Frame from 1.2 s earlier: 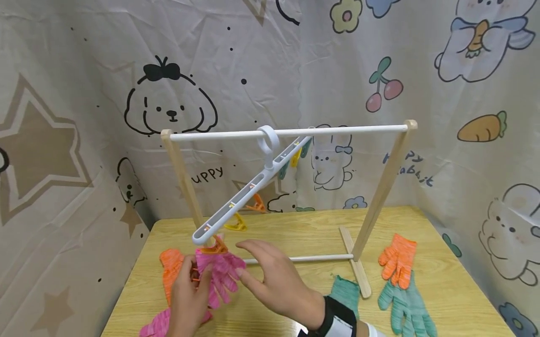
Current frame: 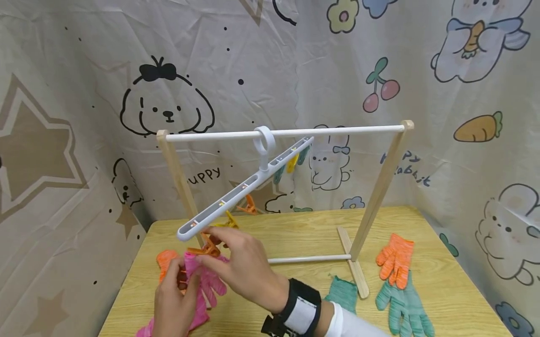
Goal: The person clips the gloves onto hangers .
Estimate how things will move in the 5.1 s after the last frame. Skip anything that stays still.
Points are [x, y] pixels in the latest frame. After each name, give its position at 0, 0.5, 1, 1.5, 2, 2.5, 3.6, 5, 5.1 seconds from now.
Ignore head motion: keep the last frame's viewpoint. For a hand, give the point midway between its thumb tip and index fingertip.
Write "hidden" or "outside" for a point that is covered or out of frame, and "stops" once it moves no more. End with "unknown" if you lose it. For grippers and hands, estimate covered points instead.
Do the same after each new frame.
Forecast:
pink knit glove: [205, 275] [210, 281] [215, 281] [217, 281] [217, 279] [216, 276] [217, 266] [211, 260] [211, 259]
left hand: [196, 262] [202, 268] [203, 269] [203, 265] [204, 262] [205, 261] [205, 254] [197, 248] [196, 247]
right hand: [194, 243] [188, 239] [190, 240] [189, 237] [189, 241] [188, 242] [192, 235] [196, 232] [197, 231]

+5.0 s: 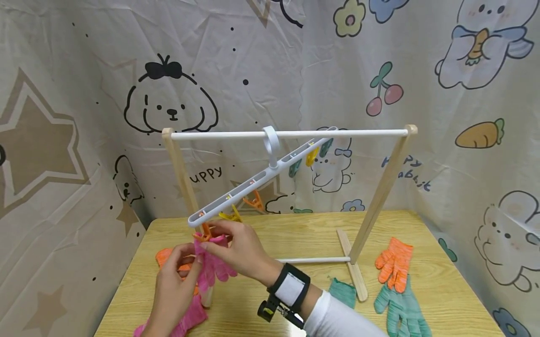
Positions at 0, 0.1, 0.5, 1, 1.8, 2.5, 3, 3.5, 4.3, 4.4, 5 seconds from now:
pink knit glove: [213, 259] [212, 258] [212, 245] [197, 234] [209, 244] stops
left hand: [199, 247] [198, 246] [196, 245] [202, 243] [207, 244] [210, 250] [212, 256] [219, 262] [238, 276] [239, 277] [255, 289]
right hand: [198, 231] [199, 229] [209, 224] [214, 223] [240, 234] [252, 239] [263, 246] [271, 252] [288, 261] [290, 263] [304, 269]

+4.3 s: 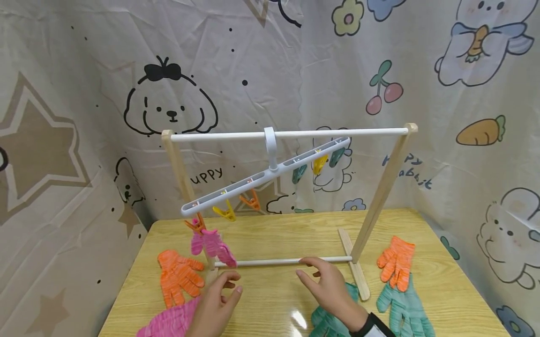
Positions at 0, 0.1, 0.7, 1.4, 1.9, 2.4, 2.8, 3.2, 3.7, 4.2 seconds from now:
left hand: [239, 276] [241, 277] [256, 289] [271, 300] [278, 302] [285, 304] [289, 305] stops
right hand: [290, 262] [292, 263] [306, 269] [323, 274] [335, 279] [343, 290] [343, 296] [343, 303] stops

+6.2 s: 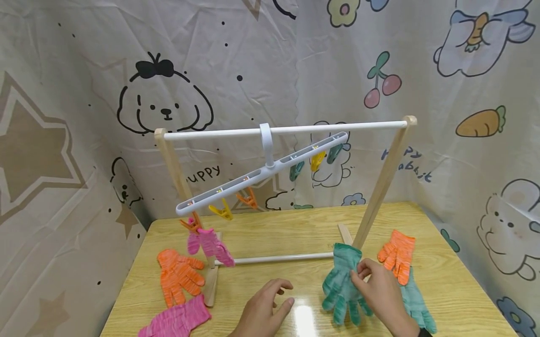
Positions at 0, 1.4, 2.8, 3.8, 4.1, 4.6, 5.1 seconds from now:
green knit glove: [344, 283] [330, 273] [308, 263] [302, 262] [297, 263] [293, 263] [291, 263]
left hand: [290, 288] [282, 264] [269, 243] [256, 237] [246, 232] [232, 225] [225, 220]
right hand: [344, 269] [330, 262] [310, 254] [304, 252] [301, 253] [296, 253] [294, 253]

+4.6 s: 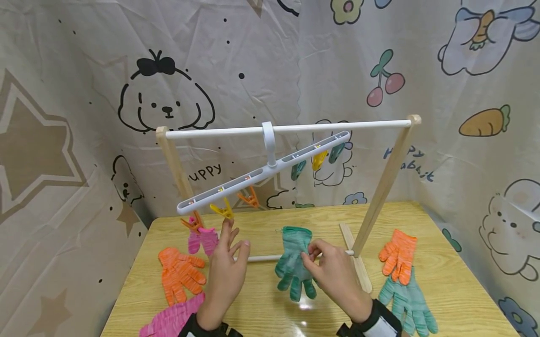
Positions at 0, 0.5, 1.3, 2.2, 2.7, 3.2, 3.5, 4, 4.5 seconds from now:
green knit glove: [295, 262] [293, 262] [290, 260] [283, 262] [280, 260] [269, 255] [264, 254] [258, 253] [253, 250]
white hanger with colored clips: [272, 168] [271, 169] [272, 169] [275, 168] [278, 168] [281, 168] stops
left hand: [234, 225] [227, 219] [222, 204] [229, 192] [236, 198] [240, 201] [242, 199] stops
right hand: [298, 252] [296, 252] [293, 250] [287, 253] [284, 251] [274, 245] [267, 242] [261, 238] [256, 235]

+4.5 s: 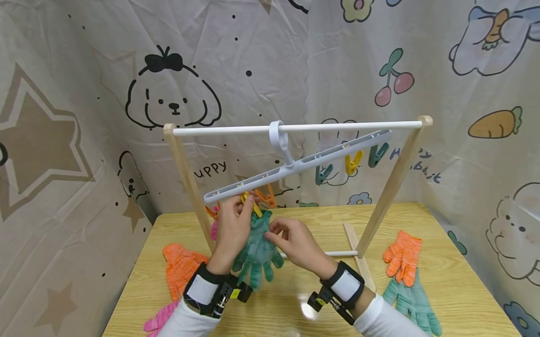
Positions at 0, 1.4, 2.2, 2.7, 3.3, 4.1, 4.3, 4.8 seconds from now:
green knit glove: [257, 248] [254, 246] [256, 241] [253, 231] stops
left hand: [250, 195] [246, 199] [253, 212] [254, 221] [253, 224] [253, 233] [253, 236] [253, 245]
right hand: [261, 233] [257, 231] [259, 232] [261, 236] [265, 239] [268, 245] [269, 247] [274, 252]

